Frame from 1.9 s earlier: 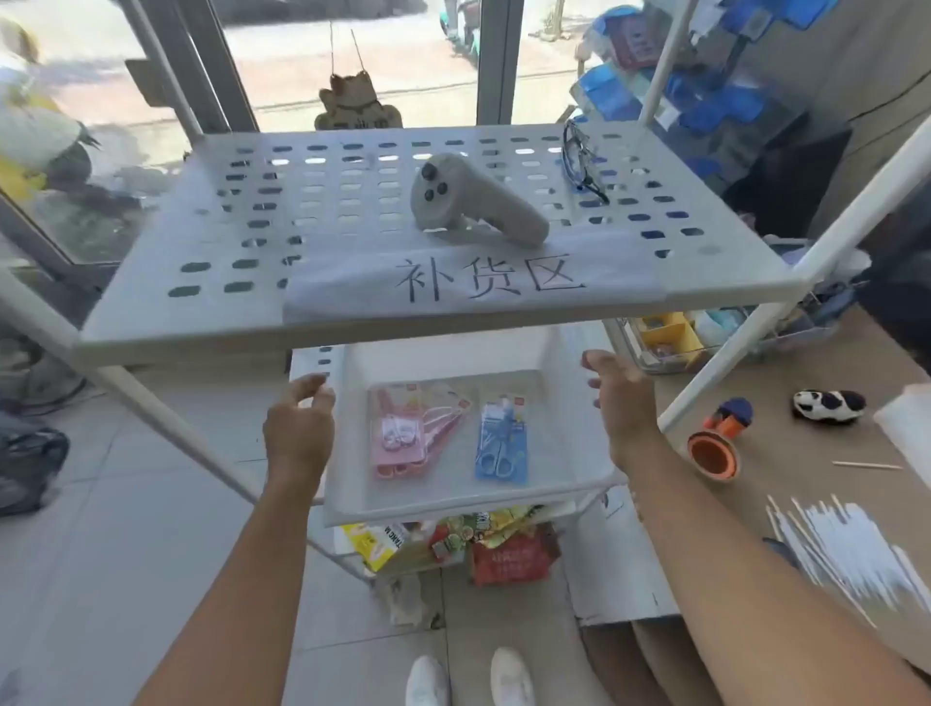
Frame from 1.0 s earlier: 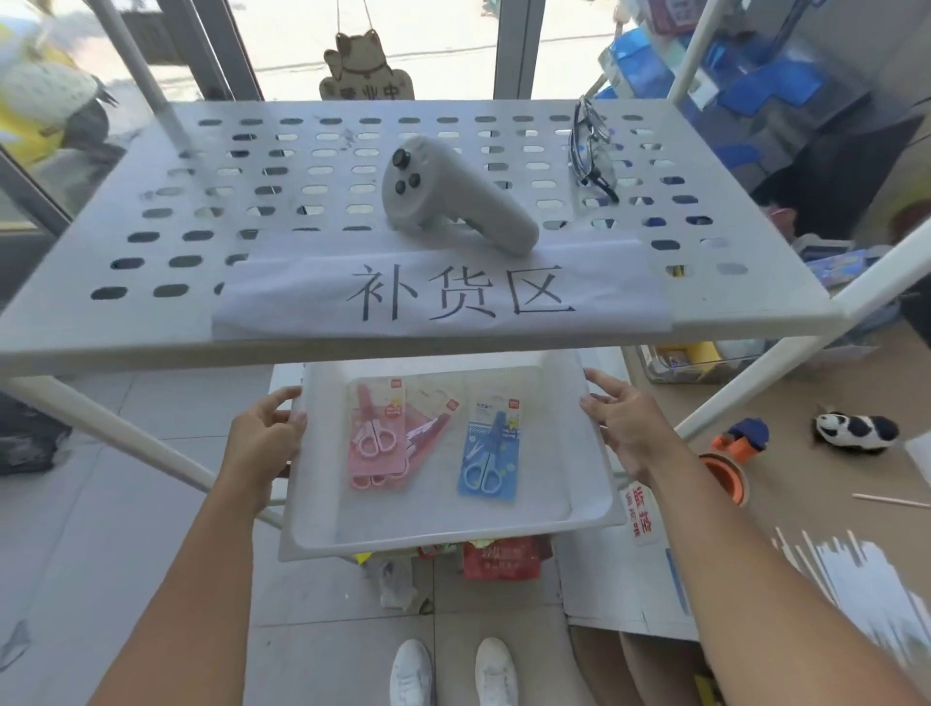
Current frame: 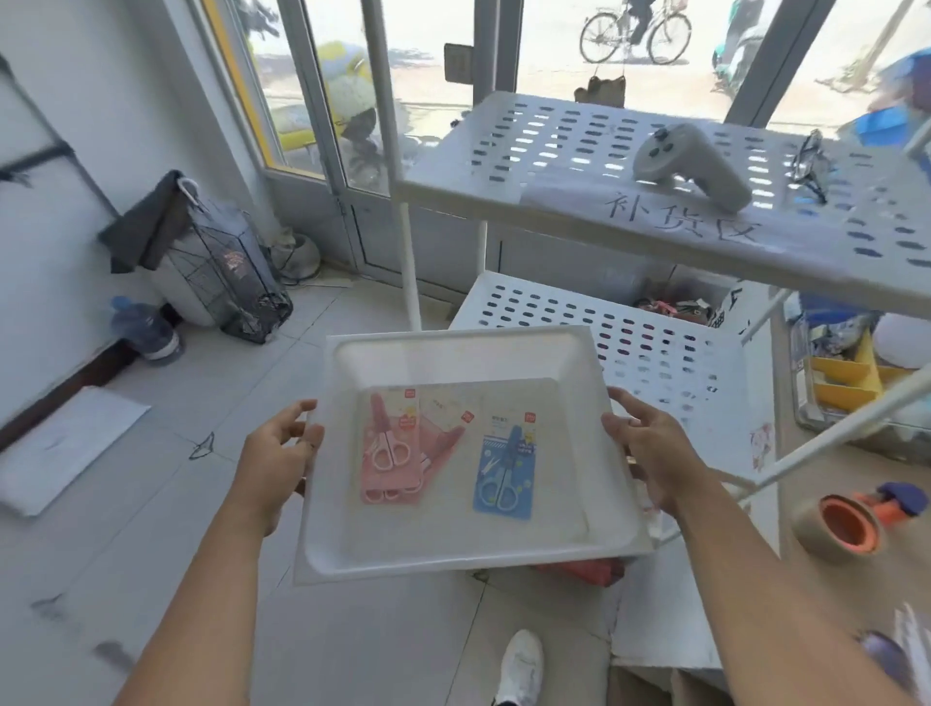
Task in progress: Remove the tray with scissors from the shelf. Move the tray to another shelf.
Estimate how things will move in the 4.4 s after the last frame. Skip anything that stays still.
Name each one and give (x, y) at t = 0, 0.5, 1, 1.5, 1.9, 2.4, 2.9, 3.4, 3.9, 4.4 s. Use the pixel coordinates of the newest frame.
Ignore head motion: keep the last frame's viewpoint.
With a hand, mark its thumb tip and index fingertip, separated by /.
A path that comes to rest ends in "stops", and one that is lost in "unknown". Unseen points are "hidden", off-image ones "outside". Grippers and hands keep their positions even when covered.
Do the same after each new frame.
white plastic tray: (468, 454) (145, 637) outside outside outside hidden hidden hidden hidden outside
left hand: (318, 424)/(320, 402) outside outside unknown
right hand: (605, 416)/(599, 388) (297, 507)/(297, 467) outside outside outside outside outside unknown

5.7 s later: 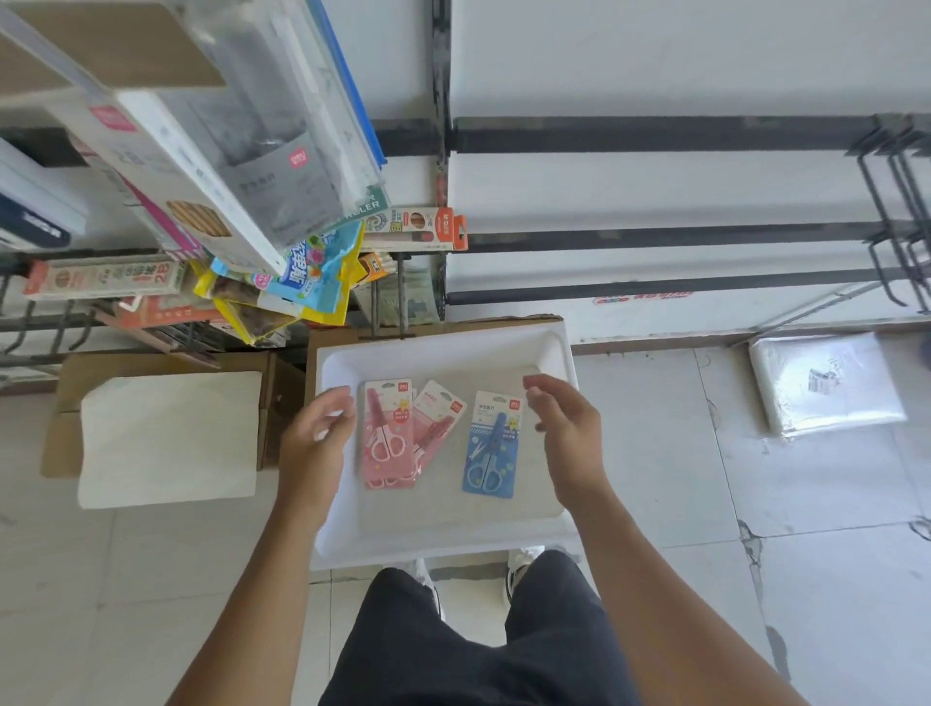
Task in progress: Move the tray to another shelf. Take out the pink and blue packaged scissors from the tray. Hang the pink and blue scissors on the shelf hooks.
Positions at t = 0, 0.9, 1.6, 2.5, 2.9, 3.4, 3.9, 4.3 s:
pink packaged scissors: (388, 429) (393, 415) (411, 419) (385, 376) (384, 333) (491, 263) outside hidden
blue packaged scissors: (493, 444) (488, 448) (493, 439) (496, 377) (517, 342) (650, 258) outside hidden
left hand: (349, 409)/(352, 391) (431, 438)/(379, 391) (418, 423)/(416, 407) (396, 395)/(391, 371) (386, 369)/(383, 331) (607, 351)/(638, 305) unknown
right hand: (533, 392)/(520, 381) (489, 412)/(481, 408) (463, 448)/(521, 433) (491, 382)/(491, 375) (513, 365)/(509, 349) (812, 337)/(775, 287) unknown

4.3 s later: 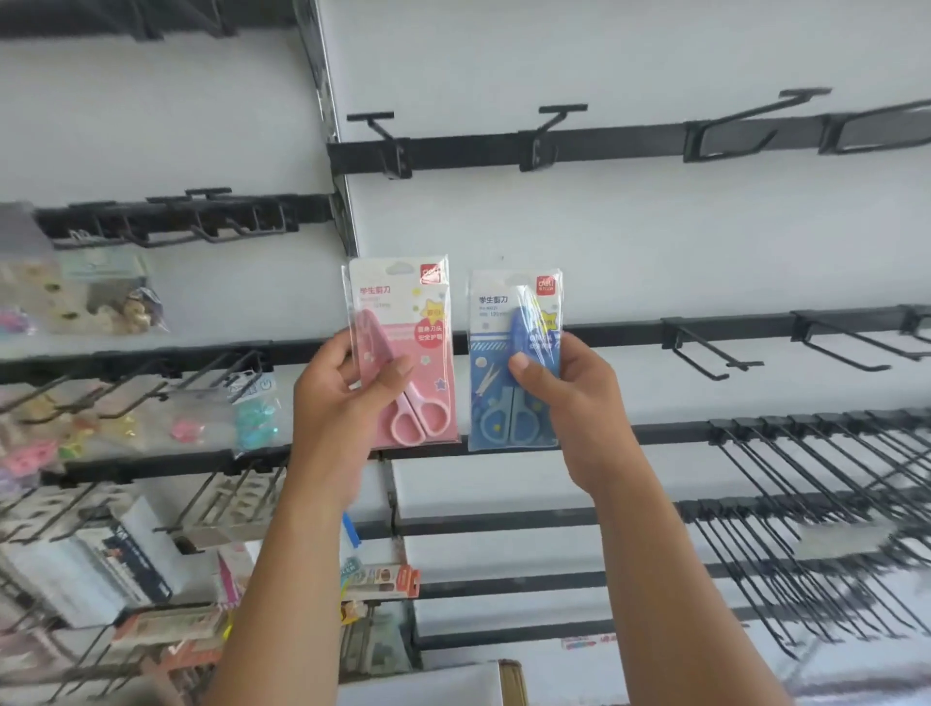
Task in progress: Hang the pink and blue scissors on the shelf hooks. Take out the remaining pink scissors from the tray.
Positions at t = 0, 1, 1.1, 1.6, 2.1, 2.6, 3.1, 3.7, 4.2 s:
pink packaged scissors: (403, 352) (390, 242) (395, 253) (401, 249) (405, 250) (400, 249) (401, 250) (401, 250) hidden
blue packaged scissors: (515, 360) (524, 271) (524, 271) (558, 232) (551, 249) (553, 240) (553, 243) (553, 243) hidden
left hand: (414, 363)/(398, 328) (392, 243)/(326, 181) (397, 247)/(335, 187) (401, 252)/(384, 223) (394, 262)/(381, 227) (385, 262)/(365, 236) (425, 354)/(402, 325) (345, 518)/(334, 497) (331, 645)/(327, 632)
right hand: (514, 359)/(514, 342) (531, 264)/(534, 248) (532, 261)/(534, 246) (571, 215)/(567, 210) (569, 213)/(563, 222) (580, 229)/(578, 233) (562, 325)/(571, 296) (409, 507)/(417, 476) (386, 637)/(395, 616)

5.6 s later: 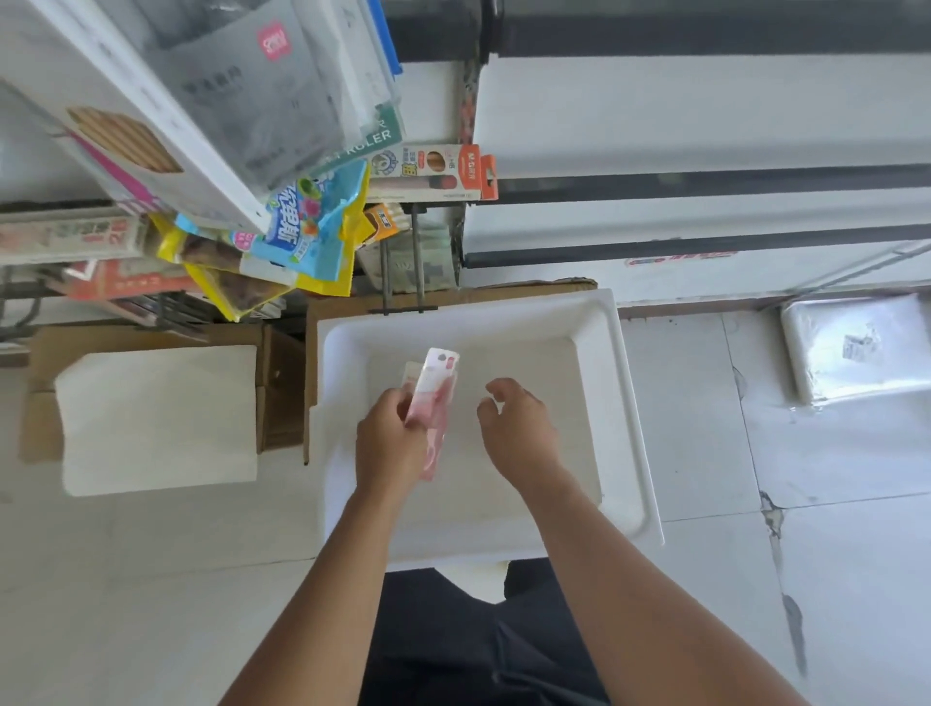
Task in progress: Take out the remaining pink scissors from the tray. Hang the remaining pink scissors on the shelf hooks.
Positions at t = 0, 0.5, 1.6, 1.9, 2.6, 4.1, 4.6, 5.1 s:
pink packaged scissors with dark blade cover: (431, 396) (356, 385) (355, 398) (360, 380) hidden hidden hidden hidden
pink packaged scissors: (432, 448) (413, 406) (453, 400) (514, 385) hidden hidden hidden hidden
left hand: (430, 402)/(422, 403) (337, 390)/(334, 378) (340, 408)/(337, 386) (349, 397)/(345, 367) unknown
right hand: (490, 398)/(490, 382) (390, 417)/(453, 407) (460, 414)/(472, 405) (510, 415)/(503, 392) unknown

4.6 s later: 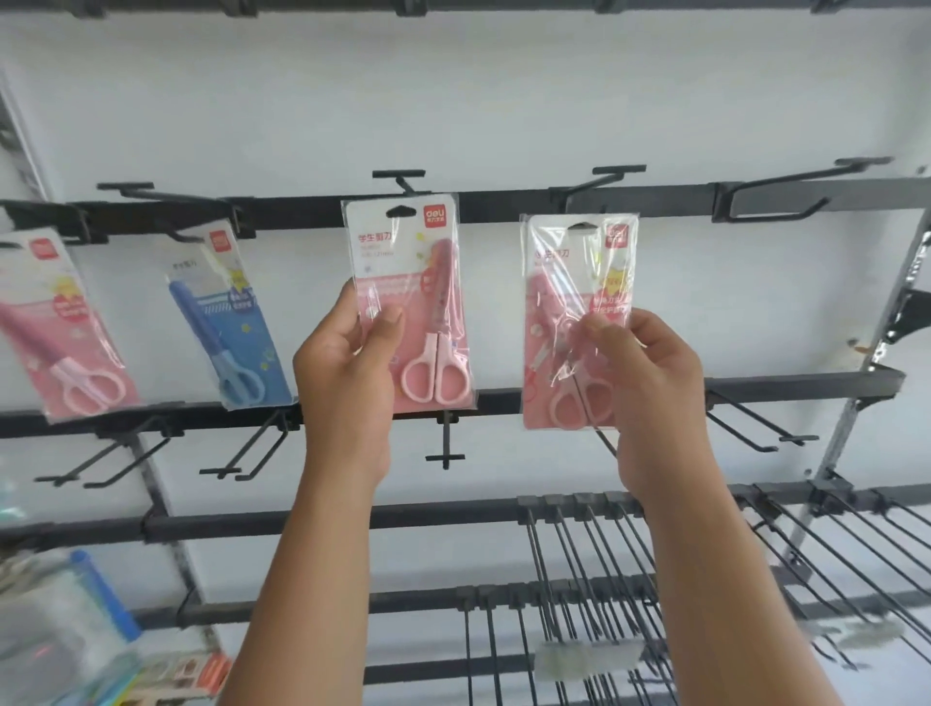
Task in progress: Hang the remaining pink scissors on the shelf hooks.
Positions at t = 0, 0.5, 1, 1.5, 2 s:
pink packaged scissors: (577, 322) (587, 329) (607, 294) (593, 314) (599, 304)
left hand: (397, 306)/(401, 270) (405, 305)/(421, 274) (388, 315)/(405, 301) (396, 317)/(407, 312) (392, 322)/(409, 327)
right hand: (592, 323)/(578, 335) (601, 328)/(590, 339) (623, 294)/(604, 313) (614, 307)/(598, 323) (624, 307)/(610, 317)

